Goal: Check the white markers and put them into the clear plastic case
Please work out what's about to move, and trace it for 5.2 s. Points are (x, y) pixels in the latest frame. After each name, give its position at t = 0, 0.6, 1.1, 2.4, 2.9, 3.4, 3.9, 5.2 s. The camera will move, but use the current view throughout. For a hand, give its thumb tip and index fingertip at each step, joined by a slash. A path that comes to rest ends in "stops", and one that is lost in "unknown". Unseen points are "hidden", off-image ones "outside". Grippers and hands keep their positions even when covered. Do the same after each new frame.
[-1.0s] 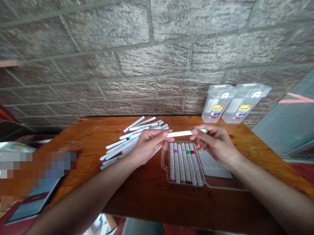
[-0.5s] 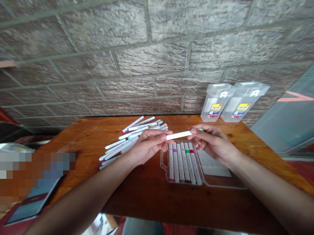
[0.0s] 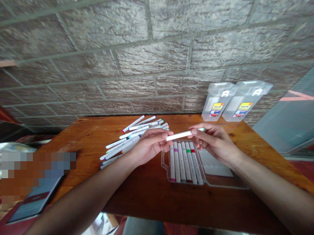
left hand: (169, 135)/(173, 134) (174, 145)/(175, 134) (172, 140)/(175, 132) (169, 133)/(171, 132) (173, 136)/(170, 139) (169, 136)/(173, 129) (171, 136)/(173, 132) (175, 139)/(172, 138)
right hand: (192, 132)/(189, 129) (189, 131)/(190, 137) (191, 130)/(192, 134) (190, 132)/(189, 131) (187, 137)/(186, 137) (190, 129)/(191, 134) (189, 131)/(190, 135) (188, 134)/(187, 135)

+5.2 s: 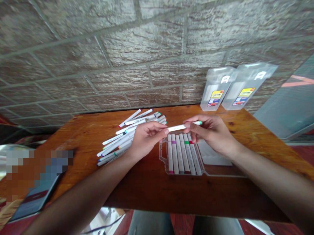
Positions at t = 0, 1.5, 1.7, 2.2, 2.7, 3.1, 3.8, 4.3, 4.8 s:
white marker with green band: (179, 127) (182, 138) (182, 138) (179, 134) (175, 129) (173, 127) (174, 124) (176, 122) (176, 121)
left hand: (171, 131)/(168, 130) (175, 141)/(177, 139) (175, 141)/(177, 139) (173, 133)/(172, 134) (163, 124)/(165, 126) (162, 123)/(164, 125) (160, 121)/(163, 122) (161, 122)/(167, 121) (161, 125)/(168, 119)
right hand: (185, 125)/(184, 127) (176, 142)/(182, 142) (177, 142)/(181, 144) (179, 137)/(177, 137) (183, 130)/(180, 130) (186, 126)/(181, 127) (189, 122)/(183, 119) (188, 118)/(185, 119) (190, 116)/(189, 118)

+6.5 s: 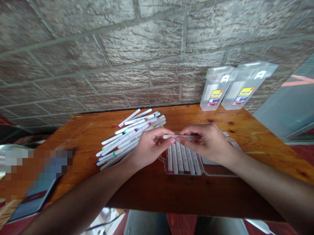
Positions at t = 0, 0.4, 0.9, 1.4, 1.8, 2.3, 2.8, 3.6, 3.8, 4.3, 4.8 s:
white marker with green band: (182, 137) (183, 137) (181, 136) (177, 128) (175, 123) (175, 122) stops
left hand: (175, 139)/(175, 137) (175, 141)/(177, 137) (175, 138)/(174, 135) (168, 128)/(167, 125) (164, 124)/(164, 123) (164, 123)/(164, 122) (162, 122)/(164, 121) (162, 122)/(165, 120) (162, 122)/(165, 119) (163, 126)/(167, 119) (165, 129)/(167, 120)
right hand: (178, 139)/(178, 140) (177, 139)/(181, 141) (178, 139)/(177, 139) (180, 131)/(178, 130) (183, 126)/(182, 124) (186, 121)/(183, 122) (190, 118)/(187, 121) (189, 116)/(188, 124) (190, 114)/(190, 121) stops

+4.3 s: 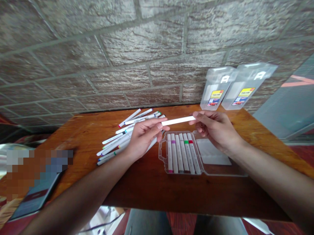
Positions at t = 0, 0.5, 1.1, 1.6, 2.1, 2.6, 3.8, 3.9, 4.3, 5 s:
white marker with green band: (178, 120) (178, 122) (179, 123) (179, 122) (179, 125) (180, 125) (183, 142) (183, 141) (180, 137) (180, 136)
left hand: (164, 126)/(167, 119) (165, 129)/(167, 120) (166, 126)/(167, 122) (167, 128)/(167, 124) (167, 128)/(166, 131) (170, 132)/(169, 128) (177, 148)/(183, 140) (178, 149)/(181, 140) (173, 137)/(175, 135) (176, 138)/(176, 137)
right hand: (191, 114)/(192, 121) (190, 115)/(191, 123) (190, 114)/(192, 121) (190, 114)/(191, 121) (188, 117)/(190, 123) (187, 116)/(190, 124) (174, 144)/(188, 150) (174, 142)/(187, 148) (177, 138)/(180, 141) (176, 140)/(179, 139)

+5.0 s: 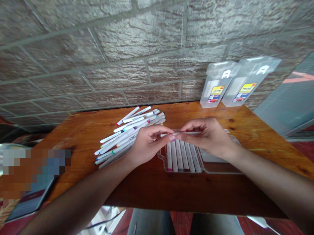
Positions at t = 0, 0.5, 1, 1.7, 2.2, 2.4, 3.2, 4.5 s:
white marker with green band: (180, 134) (174, 125) (173, 122) (172, 120) (172, 120) (174, 120) (173, 118) (177, 120)
left hand: (176, 136)/(175, 135) (166, 123)/(165, 125) (161, 119)/(161, 122) (160, 117)/(162, 120) (161, 118)/(164, 123) (160, 117)/(163, 123) (156, 118)/(166, 115) (164, 121)/(168, 118)
right hand: (176, 138)/(179, 137) (181, 127)/(179, 126) (186, 121)/(178, 120) (189, 119)/(180, 115) (187, 118)/(181, 116) (190, 117)/(182, 115) (191, 112)/(188, 114) (192, 112)/(190, 116)

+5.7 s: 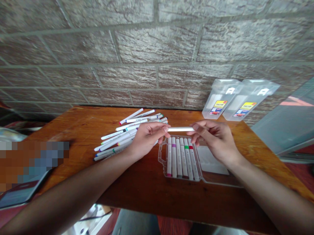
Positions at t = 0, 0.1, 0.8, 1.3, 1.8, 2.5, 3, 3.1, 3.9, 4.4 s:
white marker with green band: (181, 129) (181, 130) (183, 139) (185, 141) (184, 141) (182, 137) (178, 130) (177, 130) (177, 128) (178, 126)
left hand: (171, 128)/(172, 128) (171, 129)/(172, 128) (176, 141)/(177, 140) (177, 144)/(179, 141) (179, 145)/(179, 141) (175, 137)/(174, 136) (167, 127)/(168, 127) (166, 126)/(167, 127) (164, 124)/(166, 125) (163, 122)/(167, 123)
right hand: (192, 125)/(191, 132) (190, 127)/(190, 132) (181, 141)/(182, 142) (179, 144)/(184, 145) (180, 143)/(186, 147) (181, 140)/(180, 139) (185, 134)/(181, 130) (185, 134)/(182, 130) (192, 128)/(186, 126) (195, 122)/(191, 124)

